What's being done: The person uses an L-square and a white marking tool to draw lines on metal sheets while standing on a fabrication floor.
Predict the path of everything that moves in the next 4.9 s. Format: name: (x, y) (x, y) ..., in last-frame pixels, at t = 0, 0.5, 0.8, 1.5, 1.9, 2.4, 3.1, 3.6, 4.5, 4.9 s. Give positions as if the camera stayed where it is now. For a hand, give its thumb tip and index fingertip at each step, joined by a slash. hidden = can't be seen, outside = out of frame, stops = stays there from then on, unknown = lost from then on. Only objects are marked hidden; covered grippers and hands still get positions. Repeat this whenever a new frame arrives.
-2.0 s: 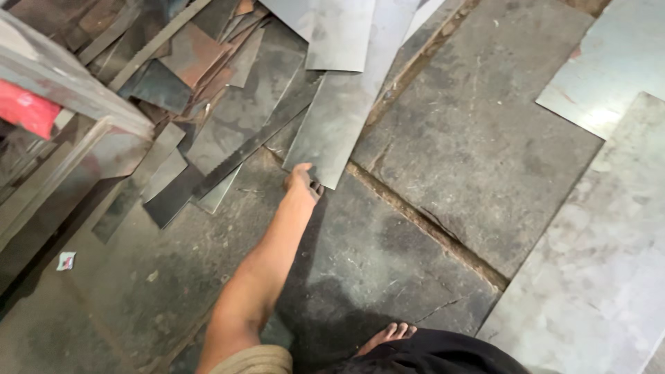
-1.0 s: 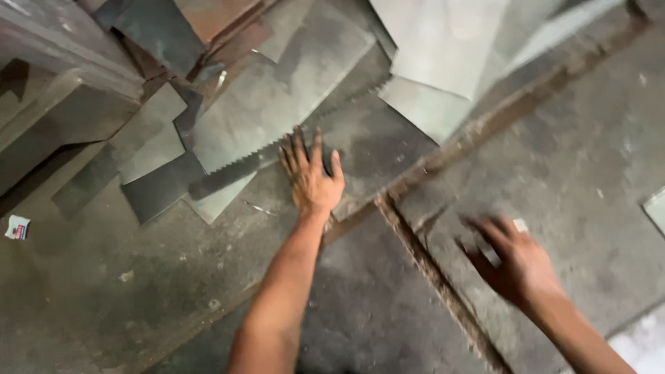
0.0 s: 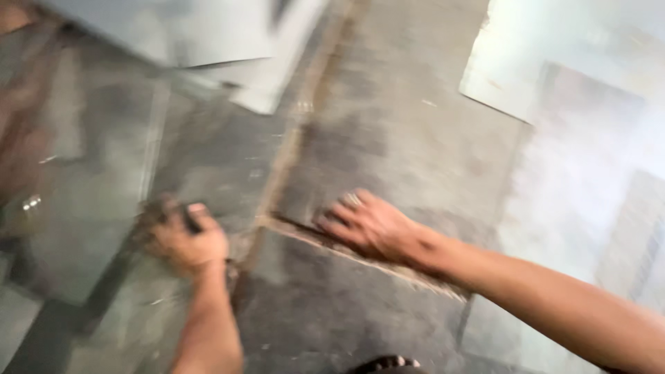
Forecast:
steel L-square: hidden outside outside outside outside (492, 348) (470, 341) (512, 354) stops
white marking tool: (350, 199) outside outside outside outside outside outside outside outside outside
left hand: (195, 205)/(164, 193) (315, 177)/(315, 146) (521, 293)/(539, 278) outside/(520, 347) (454, 353)/(447, 325) (395, 332)/(396, 305) (376, 324)/(379, 296) (426, 347)/(424, 322) stops
right hand: (353, 229)/(327, 213) outside outside outside outside outside outside outside outside outside

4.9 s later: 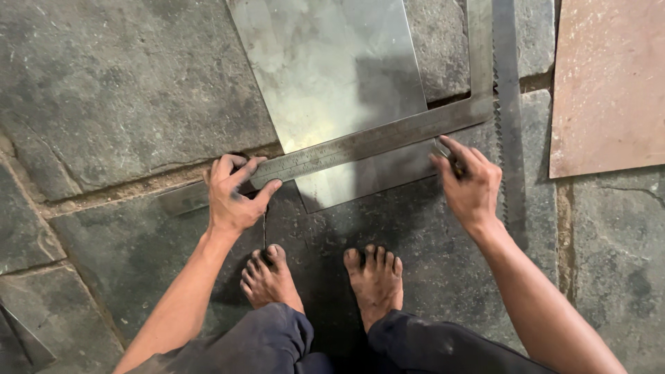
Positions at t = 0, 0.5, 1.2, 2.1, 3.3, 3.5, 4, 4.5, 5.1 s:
steel L-square: (343, 151) (340, 150) (343, 152) (317, 67) outside outside outside outside outside
white marking tool: (442, 151) (432, 147) (420, 150) (393, 202) (345, 195) (311, 162) outside outside outside
left hand: (279, 186)/(263, 162) (278, 186)/(265, 159) (278, 190)/(265, 164) (233, 136)/(198, 120) (158, 6)/outside (161, 12)/outside (164, 17)/outside (159, 15)/outside (151, 11)/outside
right hand: (439, 157)/(442, 139) (431, 148)/(432, 140) (425, 154)/(423, 142) (392, 209)/(390, 198) (344, 202)/(339, 186) (312, 171)/(308, 154) outside (373, 8)/(378, 3) outside

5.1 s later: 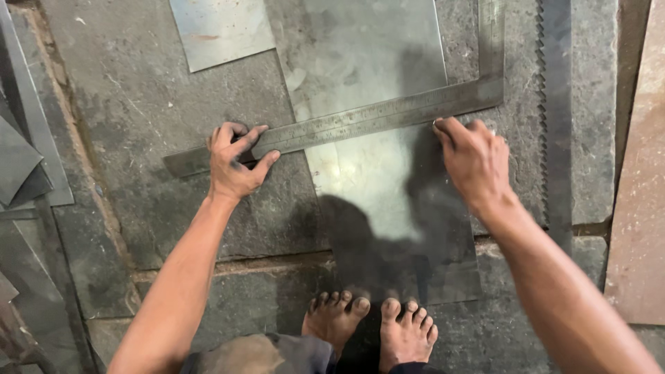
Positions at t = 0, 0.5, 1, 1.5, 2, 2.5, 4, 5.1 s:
steel L-square: (343, 125) (371, 87) (432, 171) (425, 166) (407, 151) (411, 162) (400, 138) (423, 161)
white marking tool: (439, 125) (428, 258) (525, 311) (488, 345) (460, 337) (470, 342) (437, 152) (478, 339)
left hand: (277, 158)/(264, 131) (306, 160)/(268, 159) (410, 172)/(401, 159) (348, 4)/outside outside outside (384, 31)/outside outside
right hand: (435, 136)/(438, 126) (416, 289)/(430, 261) (458, 293)/(495, 276) (440, 309)/(471, 307) (421, 297)/(451, 298) (423, 304)/(454, 302) (440, 166)/(437, 158) (439, 317)/(466, 305)

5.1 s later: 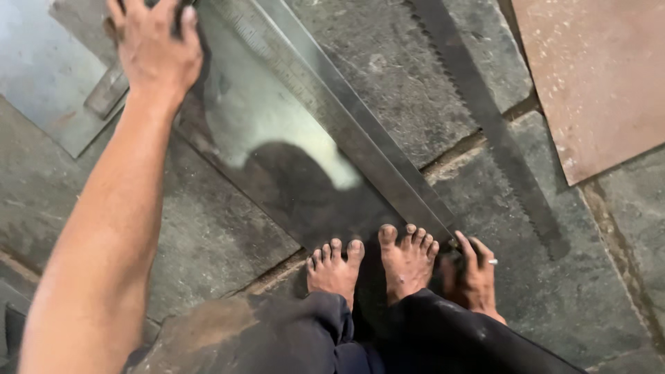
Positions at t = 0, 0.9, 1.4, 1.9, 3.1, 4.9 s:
steel L-square: (343, 130) (340, 139) (340, 136) (337, 124) (319, 104) (397, 22)
white marking tool: (490, 262) (481, 273) (486, 277) (485, 260) hidden hidden
left hand: (179, 18)/outside (198, 30)/(204, 2) (201, 36)/(213, 2) (195, 22)/outside (252, 41)/outside outside
right hand: (449, 261)/(462, 236) (433, 257)/(453, 242) (437, 265)/(459, 247) (439, 253)/(458, 231) outside (447, 131)/(445, 141)

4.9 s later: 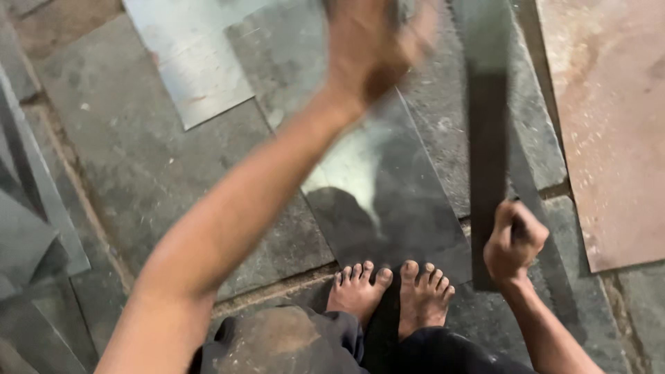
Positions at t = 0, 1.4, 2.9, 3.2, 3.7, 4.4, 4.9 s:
steel L-square: (486, 104) (374, 207) (408, 185) (364, 181) (351, 174) stops
rectangular grey metal sheet: (348, 140) (348, 140) (293, 144) (284, 153) stops
white marking tool: hidden (469, 207) (525, 207) (505, 159) (435, 245) (447, 175) (439, 162)
left hand: (418, 37)/(405, 3) (337, 201)/(340, 173) (342, 181)/(310, 137) (362, 201)/(349, 175) (344, 192)/(338, 166) stops
right hand: (499, 203)/(494, 211) (427, 256)/(437, 217) (474, 247)/(490, 221) (442, 214)/(443, 155) (426, 249)/(426, 242) (442, 180)/(444, 165) (444, 169)/(442, 154)

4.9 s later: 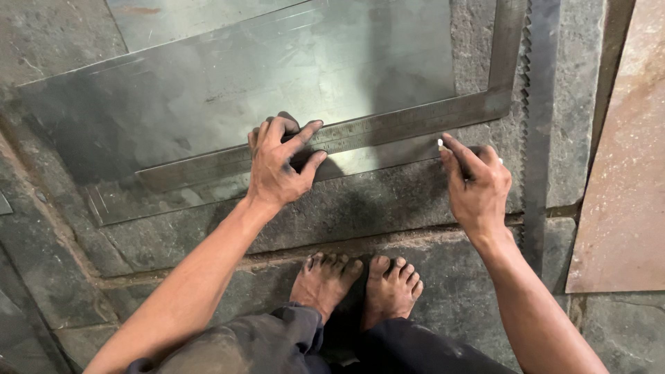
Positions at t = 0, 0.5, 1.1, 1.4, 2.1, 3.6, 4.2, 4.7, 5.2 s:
steel L-square: (338, 136) (335, 135) (321, 95) (316, 42) (318, 38) (413, 58) (389, 152) (375, 157) (369, 155)
white marking tool: (442, 145) (436, 141) (406, 233) (403, 222) (430, 90) (453, 250) (441, 314) (406, 324) (401, 330)
left hand: (323, 160)/(320, 127) (322, 159)/(318, 125) (313, 118)/(301, 91) (307, 66)/(295, 27) (314, 67)/(301, 26) (441, 28)/(418, 41) outside outside outside
right hand: (445, 154)/(447, 136) (440, 147)/(443, 136) (399, 244)/(400, 237) (398, 227)/(399, 220) (438, 93)/(430, 79) (405, 273)/(436, 230) (390, 286)/(426, 279) (379, 287)/(399, 291) (367, 295)/(395, 296)

